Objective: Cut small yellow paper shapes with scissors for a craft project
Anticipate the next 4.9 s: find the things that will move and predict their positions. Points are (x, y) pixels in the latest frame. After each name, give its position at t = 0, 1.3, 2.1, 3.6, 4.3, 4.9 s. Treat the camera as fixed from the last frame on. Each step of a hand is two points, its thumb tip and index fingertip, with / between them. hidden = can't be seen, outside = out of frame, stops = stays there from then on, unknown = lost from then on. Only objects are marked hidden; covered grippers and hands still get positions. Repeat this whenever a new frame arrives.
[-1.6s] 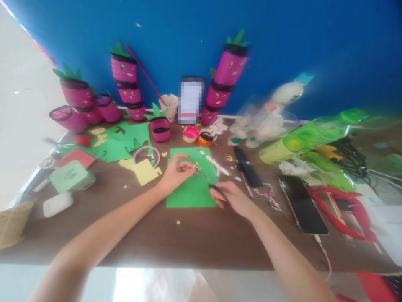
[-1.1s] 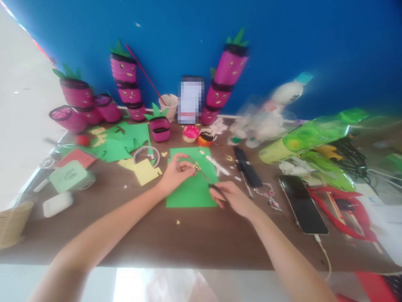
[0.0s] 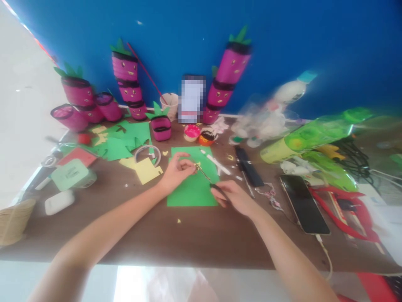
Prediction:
black-handled scissors: (211, 182) (212, 182) (211, 182) (231, 168) (236, 165) (236, 165)
left hand: (196, 167)/(188, 157) (196, 168)/(189, 157) (196, 168)/(189, 157) (196, 176)/(200, 173) (154, 144)/(153, 140) (158, 172)/(156, 156)
right hand: (211, 188)/(222, 200) (212, 191)/(224, 200) (212, 189)/(224, 201) (234, 172)/(228, 170) (211, 180)/(206, 177) (215, 177)/(208, 175)

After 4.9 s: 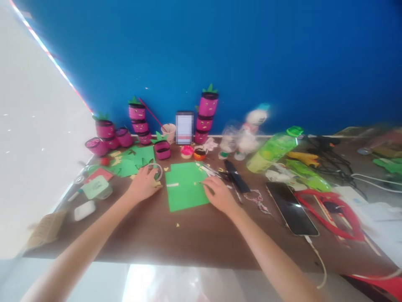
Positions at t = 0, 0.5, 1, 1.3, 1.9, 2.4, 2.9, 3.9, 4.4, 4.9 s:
white tape roll: (154, 172) (154, 172) (149, 169) (148, 165) (157, 169) (161, 173) (165, 171) (170, 169) stops
black utility knife: (237, 177) (237, 177) (237, 177) (237, 177) (237, 177) (237, 177) (235, 174) (215, 170) (203, 184) (202, 184)
left hand: (160, 184)/(159, 171) (136, 181)/(140, 170) (146, 177)/(148, 177) (143, 172)/(146, 172) (150, 189)/(155, 187) (153, 192)/(159, 192) unknown
right hand: (206, 186)/(200, 185) (206, 186)/(200, 185) (207, 184)/(203, 184) (209, 182)/(205, 182) (208, 183)/(205, 183) (208, 183)/(204, 183) (239, 175)/(241, 176) (222, 180)/(216, 176) (210, 192)/(209, 186) (209, 192)/(207, 185)

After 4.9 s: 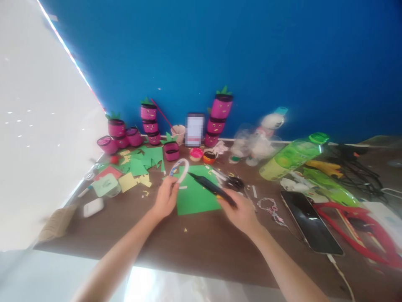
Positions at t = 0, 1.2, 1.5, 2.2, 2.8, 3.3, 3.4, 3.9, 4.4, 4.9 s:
white tape roll: (180, 171) (180, 172) (180, 172) (176, 169) (179, 171) (179, 172) (179, 172) (179, 172) (180, 173) (172, 168)

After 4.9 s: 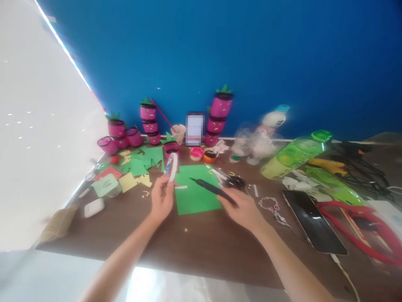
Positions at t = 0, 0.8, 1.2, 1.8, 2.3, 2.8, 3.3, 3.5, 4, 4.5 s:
small yellow paper cutout: hidden hidden (205, 187) (205, 187) (205, 187) (205, 187) (205, 187) (205, 187) (213, 190) (213, 191)
white tape roll: (171, 168) (188, 178) (202, 193) (204, 195) (173, 174) (162, 175) stops
black utility knife: (214, 190) (244, 178) (250, 181) stops
left hand: (172, 184)/(173, 182) (185, 193)/(190, 192) (198, 208)/(203, 209) (199, 211)/(204, 212) (176, 186)/(180, 181) (196, 191)/(201, 189) (203, 185)/(203, 187) (204, 184)/(205, 186) (213, 188)/(207, 184) (213, 190)/(207, 185)
right hand: (222, 197)/(220, 190) (243, 183)/(243, 178) (218, 199)/(216, 198) (222, 198)/(219, 200) (225, 185)/(223, 187) (218, 186)/(218, 190) (219, 186)/(218, 189) (219, 186)/(218, 188) (217, 185)/(217, 187) (215, 186)/(216, 191)

